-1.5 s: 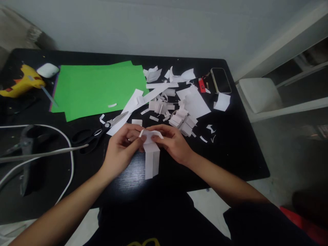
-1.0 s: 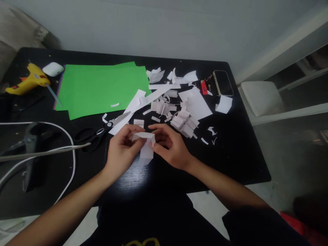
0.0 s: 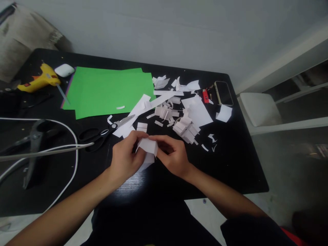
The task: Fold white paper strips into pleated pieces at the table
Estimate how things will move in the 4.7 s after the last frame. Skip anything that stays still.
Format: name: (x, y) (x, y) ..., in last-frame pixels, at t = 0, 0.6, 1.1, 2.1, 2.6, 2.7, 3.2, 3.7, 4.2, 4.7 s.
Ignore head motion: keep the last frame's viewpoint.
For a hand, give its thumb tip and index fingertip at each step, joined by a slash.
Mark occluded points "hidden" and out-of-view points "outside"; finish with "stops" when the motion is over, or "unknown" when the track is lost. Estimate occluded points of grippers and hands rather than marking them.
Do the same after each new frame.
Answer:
white folded paper strip: (148, 151) (152, 154) (151, 154) (150, 153) (152, 152) (150, 150) (151, 150) (152, 145) stops
left hand: (142, 144)/(147, 137) (144, 142)/(151, 139) (153, 141)/(150, 135) (151, 139)/(149, 140) (149, 137)/(146, 139) (147, 136)/(145, 139) (152, 138)/(147, 142) (154, 143)/(151, 145) (150, 141)/(146, 141) (146, 138)/(149, 139)
right hand: (151, 149)/(148, 139) (162, 137)/(155, 136) (154, 142)/(155, 137) (153, 141)/(155, 142) (156, 136)/(158, 143) (159, 133)/(158, 142) (154, 142)/(156, 141) (157, 138)/(159, 138) (155, 142)/(158, 138) (159, 139)/(158, 137)

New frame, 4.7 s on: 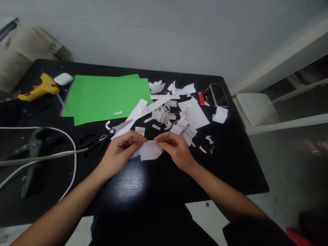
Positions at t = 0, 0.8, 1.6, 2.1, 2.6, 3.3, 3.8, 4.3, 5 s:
white folded paper strip: (149, 150) (147, 151) (148, 153) (152, 148) (150, 159) (155, 153) (151, 149) (153, 151) (151, 153)
left hand: (143, 142)/(146, 143) (148, 147)/(148, 146) (148, 145)/(147, 147) (148, 146)/(146, 152) (147, 146)/(146, 149) (150, 148)/(147, 150) (143, 142)/(147, 144) (148, 146)/(147, 144) (145, 141)/(144, 147)
right hand: (156, 142)/(155, 141) (151, 146)/(153, 143) (151, 145)/(152, 146) (155, 139)/(156, 142) (150, 147)/(152, 144) (150, 149)/(154, 143) (157, 144)/(153, 144) (151, 147)/(154, 141) (148, 149)/(150, 152)

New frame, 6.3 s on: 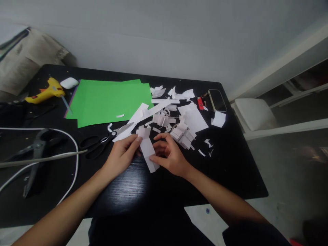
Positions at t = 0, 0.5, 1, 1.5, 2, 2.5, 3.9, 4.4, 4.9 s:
white folded paper strip: (148, 150) (149, 151) (150, 156) (150, 156) (154, 155) (150, 147) (152, 143) (150, 146) (153, 147)
left hand: (143, 138)/(143, 148) (144, 140)/(143, 151) (141, 139)/(142, 134) (146, 149)/(148, 146) (145, 148)/(147, 147) (145, 146)/(148, 143) (149, 147)/(150, 146) (150, 146)/(146, 145) (153, 149)/(148, 147)
right hand: (148, 160)/(155, 141) (151, 155)/(150, 144) (153, 151)/(152, 146) (152, 152)/(154, 145) (159, 146)/(155, 145) (149, 160)/(152, 145) (152, 154)/(154, 138) (152, 149)/(159, 141) (155, 146)/(163, 139)

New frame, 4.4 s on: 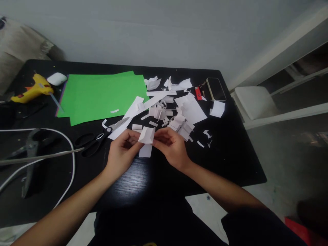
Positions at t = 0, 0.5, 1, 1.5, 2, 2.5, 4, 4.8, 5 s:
white folded paper strip: (147, 140) (149, 141) (150, 143) (150, 143) (150, 148) (153, 152) (150, 157) (153, 149) (153, 149)
left hand: (147, 140)/(143, 139) (150, 143)/(145, 141) (146, 141)/(141, 141) (146, 141)/(143, 140) (145, 141)/(142, 140) (147, 145)/(145, 143) (145, 149)/(144, 149) (146, 145)/(146, 147) (146, 145)/(146, 147)
right hand: (148, 143)/(155, 135) (151, 140)/(160, 133) (148, 144)/(156, 130) (150, 144)/(156, 133) (149, 144)/(152, 141) (152, 145)/(153, 143) (151, 150)/(152, 148) (156, 144)/(152, 144) (156, 144)/(152, 143)

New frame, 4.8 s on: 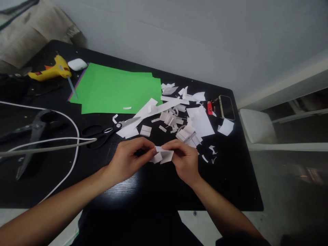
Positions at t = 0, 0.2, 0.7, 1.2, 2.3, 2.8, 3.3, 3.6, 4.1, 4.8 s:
white folded paper strip: (162, 155) (162, 155) (161, 156) (162, 153) (158, 149) (165, 143) (165, 141) (161, 142) stops
left hand: (155, 149)/(155, 151) (155, 149)/(155, 151) (155, 149)/(154, 151) (154, 147)/(154, 149) (156, 147)/(152, 152) (157, 151)/(156, 141) (156, 152)/(156, 142) (155, 153)/(157, 139) (157, 153)/(156, 149) (155, 146)/(155, 142)
right hand: (165, 150)/(162, 149) (164, 150)/(163, 148) (160, 151)/(161, 146) (161, 148)/(163, 146) (157, 149)/(161, 143) (166, 139)/(166, 137) (168, 138)/(167, 133) (167, 140)/(169, 134) (164, 145)/(169, 137) (168, 141)/(173, 131)

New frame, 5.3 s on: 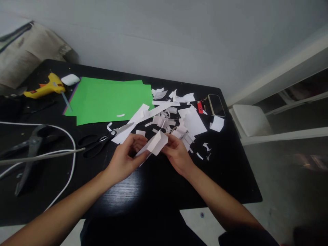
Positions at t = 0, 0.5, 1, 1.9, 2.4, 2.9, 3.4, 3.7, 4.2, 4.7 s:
white folded paper strip: (154, 145) (151, 147) (144, 142) (153, 143) (152, 144) (153, 145) (151, 147) (149, 145) (149, 153) (150, 146)
left hand: (150, 150)/(147, 141) (142, 146)/(146, 149) (142, 143)/(138, 132) (142, 144)/(140, 126) (139, 141)/(136, 131) (146, 148)/(144, 132) (146, 149)/(143, 142) (144, 149)/(143, 149) (138, 151)/(148, 138) (147, 147)/(144, 146)
right hand: (157, 147)/(159, 135) (158, 145)/(156, 141) (153, 152)/(156, 150) (162, 145)/(162, 148) (161, 145)/(161, 148) (160, 145)/(162, 148) (157, 148)/(158, 149) (156, 149)/(156, 150) (159, 146)/(157, 150) (156, 146)/(154, 143)

